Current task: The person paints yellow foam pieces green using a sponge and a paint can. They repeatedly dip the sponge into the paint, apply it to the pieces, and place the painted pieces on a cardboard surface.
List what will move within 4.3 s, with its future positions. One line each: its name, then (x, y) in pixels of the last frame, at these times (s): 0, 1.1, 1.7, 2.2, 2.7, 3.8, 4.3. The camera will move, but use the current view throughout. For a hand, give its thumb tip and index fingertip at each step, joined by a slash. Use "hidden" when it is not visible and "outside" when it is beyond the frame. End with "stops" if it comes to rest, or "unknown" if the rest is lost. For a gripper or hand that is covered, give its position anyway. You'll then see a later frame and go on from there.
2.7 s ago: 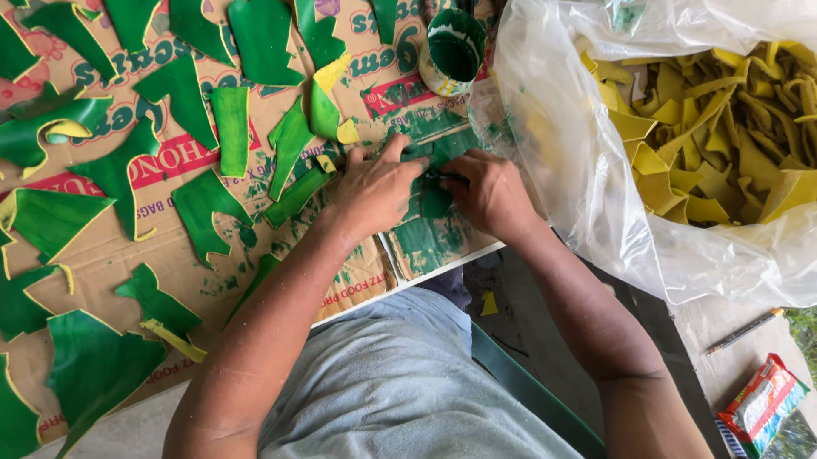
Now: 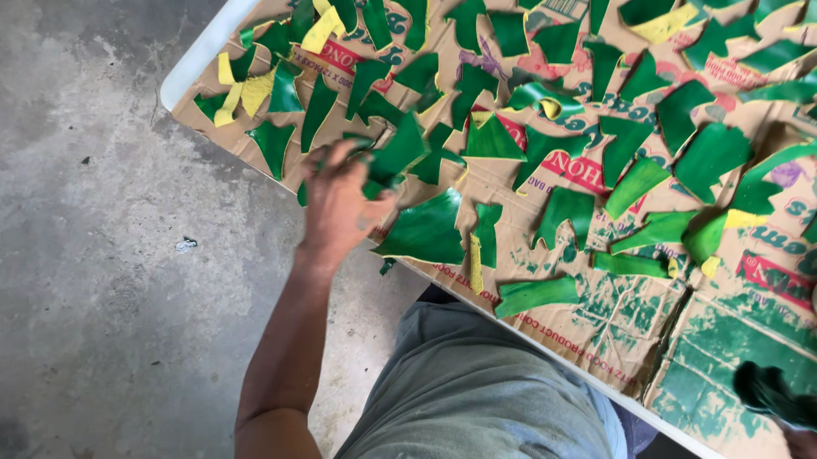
paint-soaked green sponge: (766, 389) (664, 343) (655, 321) (682, 334) (697, 339) (680, 327) (694, 329)
green painted foam piece: (398, 153) (306, 19) hidden hidden hidden hidden hidden
curved yellow foam piece: (257, 92) (257, 92) (251, 106) (202, 94) (223, 137) (241, 129) (251, 123)
green foam piece with yellow back: (229, 105) (229, 105) (212, 114) (158, 98) (159, 124) (215, 156) (218, 153)
left hand: (388, 189)/(375, 155) (331, 80)/(321, 58) (226, 123)/(209, 114) (185, 111)/(166, 104) (181, 156)/(182, 147) (212, 149)/(175, 105) (149, 152)/(146, 147)
right hand: (747, 399)/(782, 377) (674, 361)/(691, 312) (664, 330)/(675, 288) (688, 349)/(702, 300) (699, 354)/(717, 312) (683, 343)/(703, 301) (692, 341)/(708, 301)

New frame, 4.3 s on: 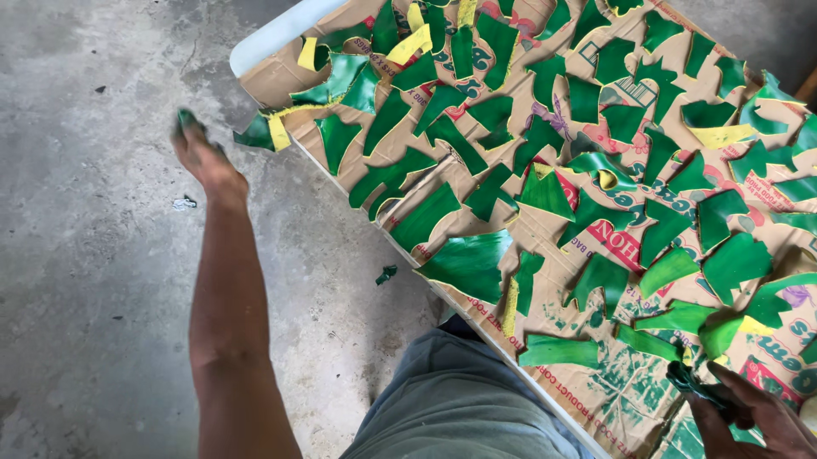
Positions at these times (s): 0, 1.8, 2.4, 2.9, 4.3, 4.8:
paint-soaked green sponge: (692, 385) outside outside outside (740, 434) (775, 452)
curved yellow foam piece: (301, 110) hidden outside (626, 454) outside (752, 372)
green foam piece with yellow back: (262, 131) hidden (787, 448) (733, 424) outside outside
right hand: (688, 396)/(708, 363) outside outside outside (745, 446)/(769, 426) outside/(800, 442)

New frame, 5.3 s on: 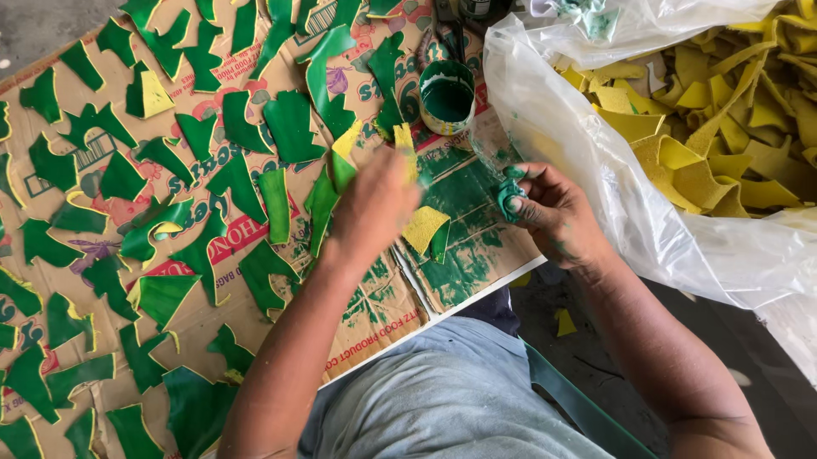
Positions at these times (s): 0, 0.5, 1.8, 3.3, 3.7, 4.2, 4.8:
paint-soaked green sponge: (509, 195) (543, 185) (566, 142) (557, 157) (548, 159) (557, 154) (504, 255)
curved yellow foam piece: (405, 143) (396, 189) stops
green foam piece with yellow back: (428, 232) (427, 245) (472, 277) (464, 324) (468, 322) (492, 304) (462, 232)
left hand: (418, 186)/(403, 158) (430, 236)/(418, 212) (473, 267)/(479, 237) (471, 264)/(490, 272) (486, 271)/(495, 267) (498, 284)/(492, 257) (462, 215)/(461, 198)
right hand: (515, 202)/(512, 171) (546, 195)/(553, 157) (558, 151)/(580, 113) (559, 163)/(583, 132) (550, 167)/(575, 135) (559, 160)/(579, 127) (510, 258)/(500, 211)

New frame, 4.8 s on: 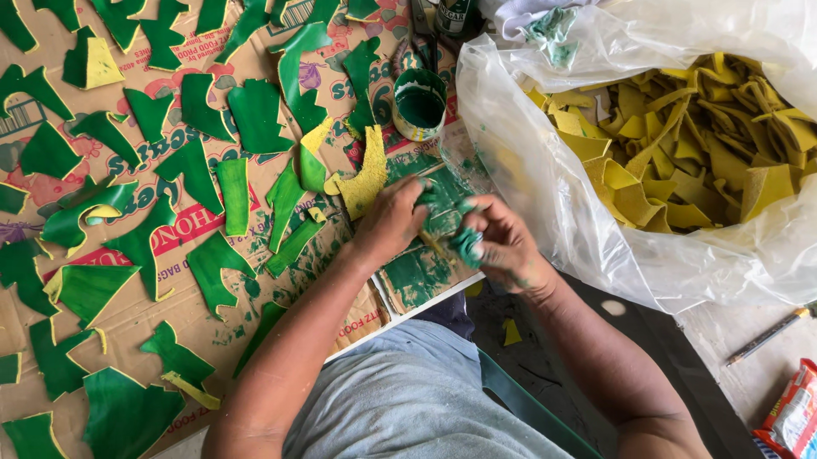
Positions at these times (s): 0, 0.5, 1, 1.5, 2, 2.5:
paint-soaked green sponge: (467, 245) (462, 212) (460, 179) (422, 251) (451, 163) (409, 255)
green foam piece with yellow back: (434, 217) (410, 241) (411, 232) (419, 221) (414, 237) (405, 233)
left hand: (425, 208)/(424, 192) (404, 271)/(404, 201) (405, 264)/(401, 218) (411, 265)/(399, 209) (407, 273)/(406, 213) (379, 284)/(402, 216)
right hand: (473, 247)/(465, 203) (468, 220)/(461, 190) (460, 182)/(458, 168) (430, 252)/(421, 240) (442, 173)/(440, 159) (418, 258)/(407, 246)

